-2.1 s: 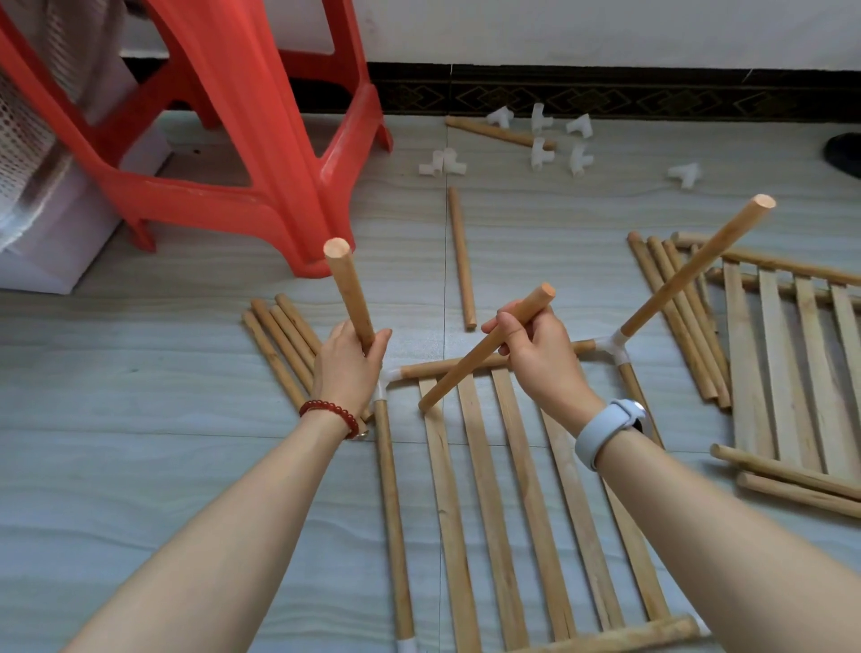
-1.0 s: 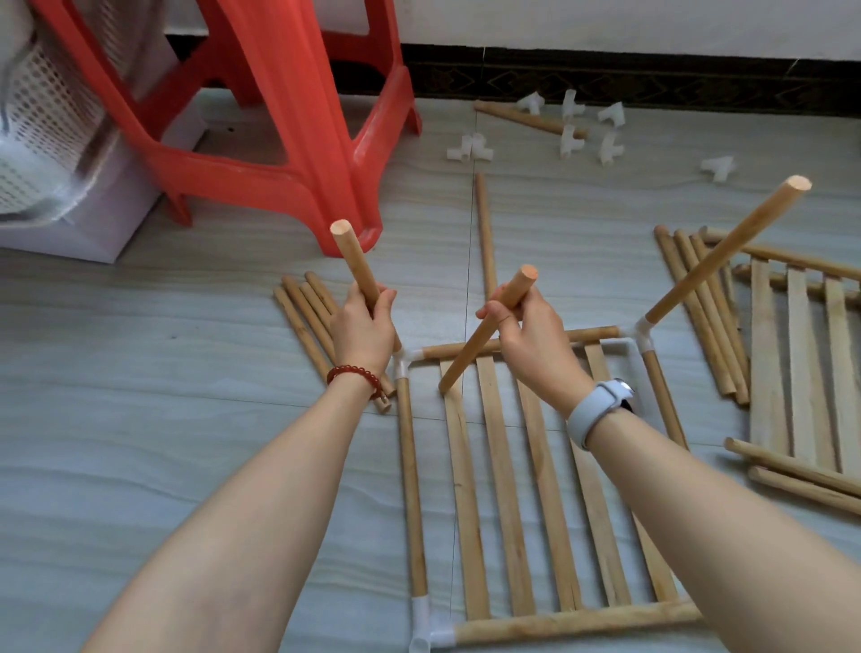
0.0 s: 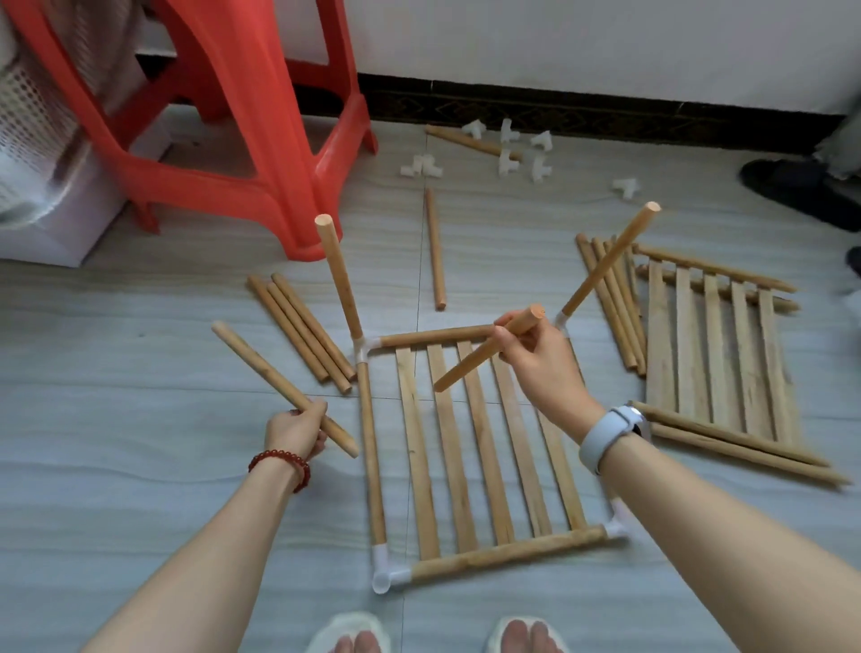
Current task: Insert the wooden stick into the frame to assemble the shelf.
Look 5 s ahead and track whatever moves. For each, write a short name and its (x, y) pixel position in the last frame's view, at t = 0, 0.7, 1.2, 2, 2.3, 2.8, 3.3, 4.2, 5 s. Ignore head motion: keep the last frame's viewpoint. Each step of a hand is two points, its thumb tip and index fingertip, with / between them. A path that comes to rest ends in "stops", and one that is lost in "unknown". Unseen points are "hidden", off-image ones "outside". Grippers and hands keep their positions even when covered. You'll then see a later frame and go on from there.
slatted wooden shelf frame: (478, 444) (478, 444) (478, 444) (478, 444) (478, 444) (478, 444) (478, 444) (480, 367) (481, 367)
round wooden stick: (487, 350) (783, 549) (756, 541) (703, 465) (701, 454) (691, 461) stops
round wooden stick: (285, 388) (572, 376) (547, 400) (441, 361) (385, 401) (385, 460) (372, 451) (350, 428) (352, 427)
left hand: (321, 406)/(322, 422) (575, 424)/(562, 399) (560, 443)/(545, 417) (475, 401)/(466, 392) (418, 425)/(413, 424) (384, 477)/(387, 463) (379, 483)/(376, 465) (368, 451)/(364, 436) (368, 450)/(363, 427)
right hand: (494, 327)/(493, 328) (825, 520)/(801, 516) (767, 515)/(758, 510) (723, 439)/(728, 433) (603, 482)/(597, 480) (380, 461)/(358, 419) (381, 457)/(374, 427) (481, 499)/(449, 446) (484, 495)/(450, 450)

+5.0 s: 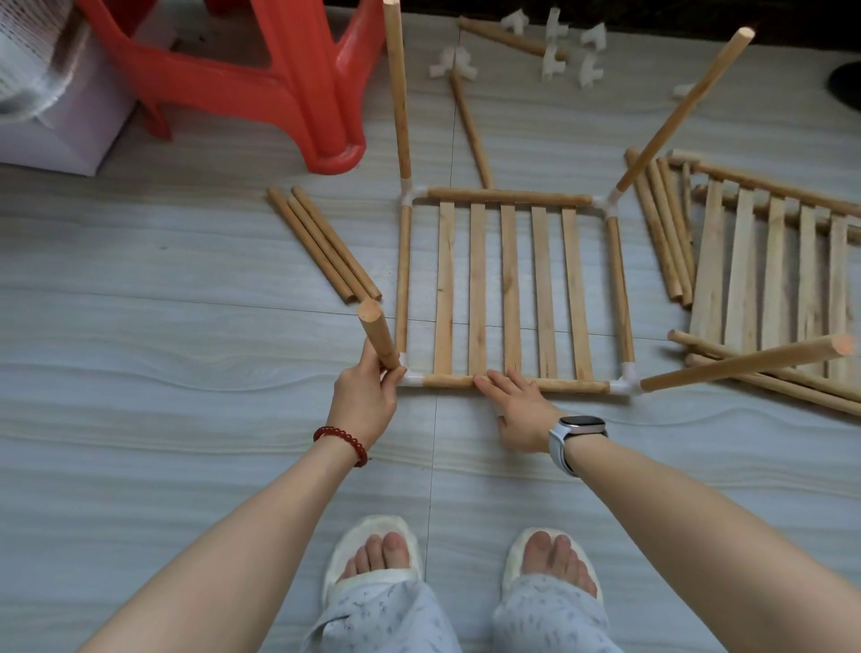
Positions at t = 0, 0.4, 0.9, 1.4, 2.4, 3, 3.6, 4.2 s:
round wooden stick: (381, 337) (395, 391) (395, 391) (395, 391) (395, 391) (395, 391) (395, 391) hidden
left hand: (396, 364)/(390, 342) (368, 371)/(362, 335) (488, 139)/(480, 113) (489, 139)/(483, 125) outside outside outside (605, 81)/(575, 45)
right hand: (509, 414)/(476, 371) (514, 391)/(506, 386) (564, 185)/(540, 194) (573, 149)/(554, 151) outside outside outside (675, 108)/(650, 80)

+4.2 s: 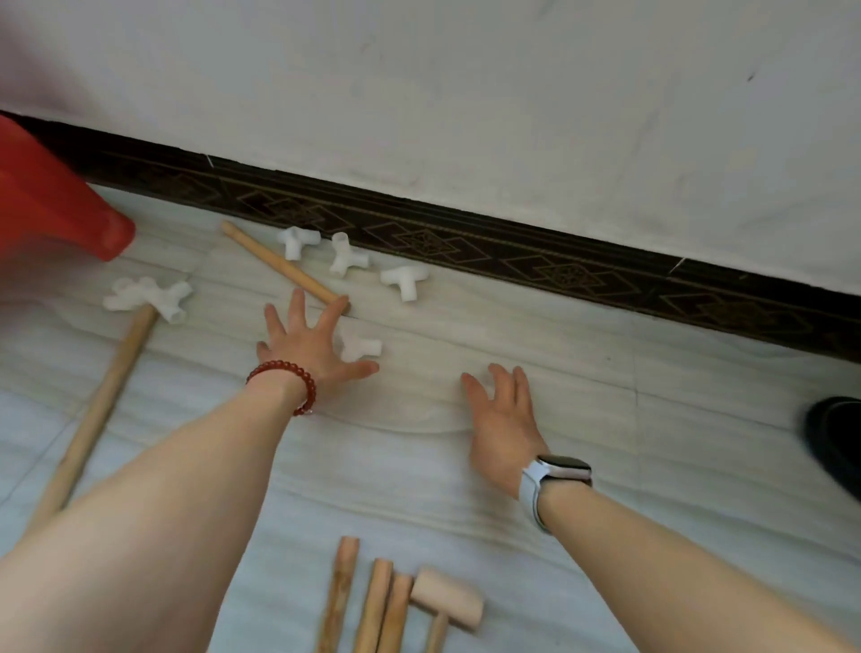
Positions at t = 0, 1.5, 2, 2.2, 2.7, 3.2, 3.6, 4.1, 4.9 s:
white plastic connector: (405, 280) (464, 315) (469, 377) (436, 404) (14, 446) (199, 579) (259, 516) outside outside
white plastic connector: hidden (504, 329) (415, 372) (361, 398) (117, 516) (257, 619) hidden hidden hidden
white plastic connector: (358, 346) (369, 344) (395, 375) (358, 360) outside outside outside stops
white plastic connector: hidden (334, 325) hidden hidden hidden hidden outside stops
white plastic connector: (347, 254) (309, 324) (299, 332) (294, 337) outside outside outside stops
left hand: (377, 363)/(345, 296) (375, 358)/(354, 346) (384, 377)/(374, 364) (351, 362)/(343, 345) outside (93, 619)/(104, 583) (110, 617)/(122, 545) outside outside
right hand: (495, 430)/(467, 366) (454, 361)/(443, 331) (490, 417)/(441, 382) (438, 437)/(406, 417) outside (152, 618)/(167, 573) (241, 527)/(237, 494) unknown

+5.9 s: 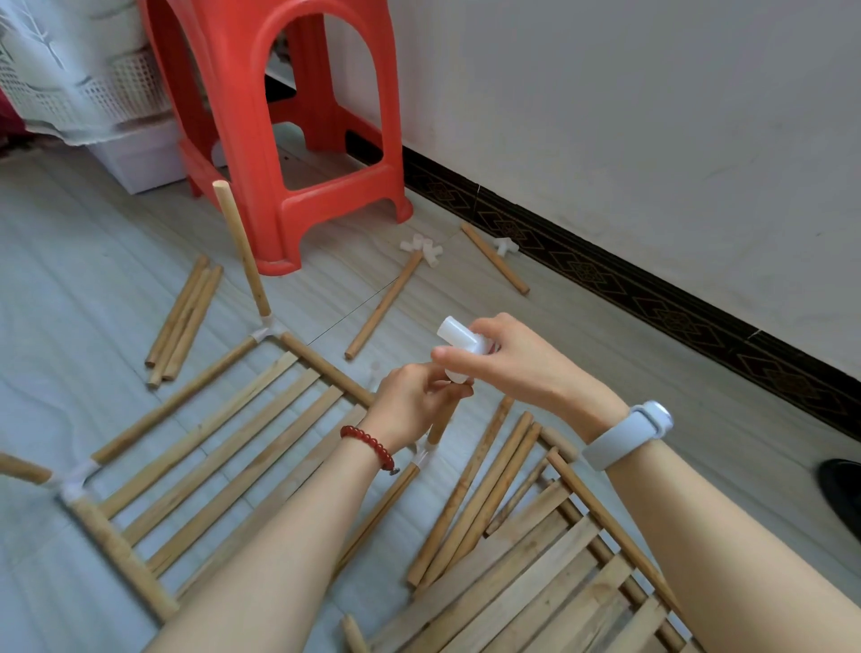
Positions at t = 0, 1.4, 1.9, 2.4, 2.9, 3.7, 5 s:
slatted wooden shelf frame: (242, 478) (242, 478) (242, 478) (263, 490) (253, 455) (291, 409) (291, 409)
round wooden stick: hidden hidden hidden hidden (340, 640) (392, 487) (461, 392)
white plastic connector: (463, 342) (466, 331) (468, 297) (356, 155) stops
white plastic connector: hidden hidden hidden hidden (458, 401) (455, 393) (496, 321)
left hand: (467, 382)/(469, 389) (457, 381)/(470, 372) (461, 342)/(472, 330) (389, 505)/(399, 437) (397, 460)/(397, 408) (389, 525)/(405, 510) (457, 376)/(469, 361)
right hand: (431, 347)/(460, 363) (475, 348)/(464, 325) (487, 311)/(473, 271) (450, 409)/(436, 385) (461, 405)/(455, 389) (450, 398)/(440, 382) (501, 334)/(479, 289)

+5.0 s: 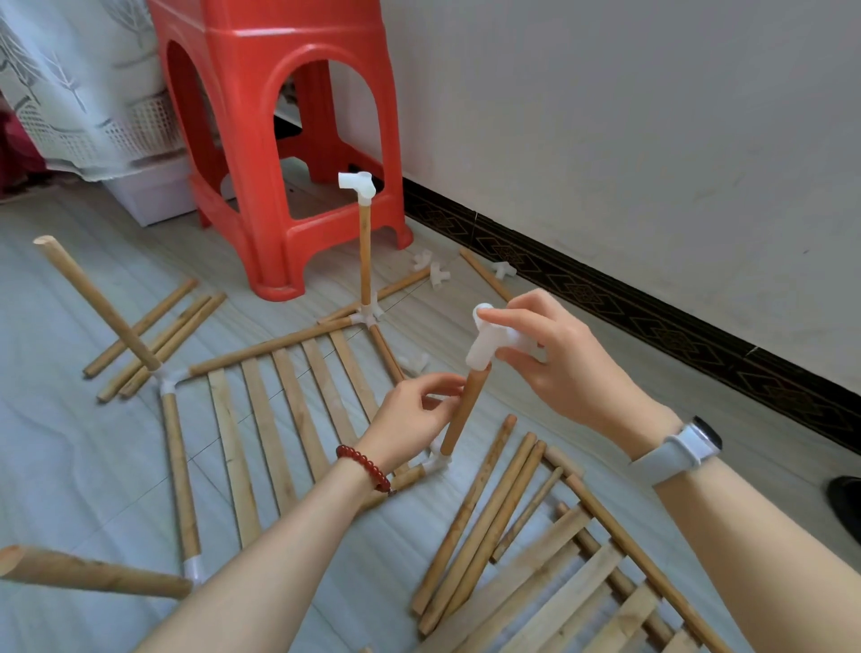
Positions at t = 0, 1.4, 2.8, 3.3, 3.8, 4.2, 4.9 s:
round wooden stick: (94, 575) (94, 575) (94, 575) (94, 575) (94, 575) (127, 584) outside
white plastic connector: (495, 337) (472, 356) stops
white plastic connector: hidden hidden (444, 410) (450, 440) (465, 511) (210, 459) outside
left hand: (458, 393)/(470, 379) (472, 386)/(485, 372) (372, 474)/(355, 433) (378, 474)/(364, 444) (362, 497)/(362, 472) (171, 415)/(206, 386) (4, 557)/outside
right hand: (500, 350)/(478, 307) (472, 334)/(468, 341) (461, 446)/(472, 420) (470, 420)/(473, 422) (445, 496)/(447, 496) (270, 423)/(260, 415) (35, 485)/(27, 477)

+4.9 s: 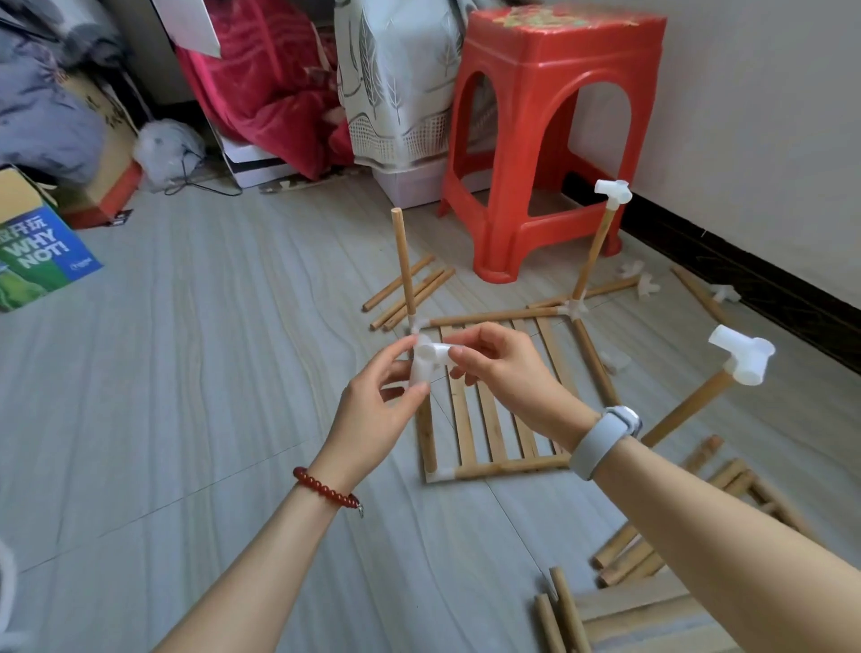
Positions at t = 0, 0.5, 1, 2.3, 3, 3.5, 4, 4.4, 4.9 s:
slatted wooden shelf frame: (498, 404) (498, 404) (498, 404) (516, 389) (470, 383) (470, 383) (470, 383) (467, 379) (434, 385)
round wooden stick: (687, 408) (687, 408) (687, 408) (682, 422) (531, 448) stops
round wooden stick: (425, 431) (425, 431) (425, 431) (432, 438) (339, 333) stops
white plastic connector: (429, 359) (431, 368) (440, 376) (444, 383) (328, 271) hidden hidden hidden hidden
white plastic connector: (615, 362) (615, 362) (615, 362) (615, 362) (615, 362) (615, 362) (615, 379) (649, 414) (651, 438)
left hand: (426, 382)/(421, 333) (441, 389)/(430, 341) (452, 402)/(430, 358) (450, 379)/(467, 322) (493, 305)/(499, 278) (651, 391)/(650, 369) (625, 467)/(622, 422) (590, 434)/(598, 399) (483, 443)/(491, 428)
right hand: (447, 347)/(442, 342) (439, 334)/(438, 349) (450, 336)/(442, 341) (703, 335)/(683, 330) (599, 346)/(575, 351) (706, 380)/(691, 369) (623, 382)/(614, 370) (668, 431)/(662, 426) (668, 413)/(655, 424)

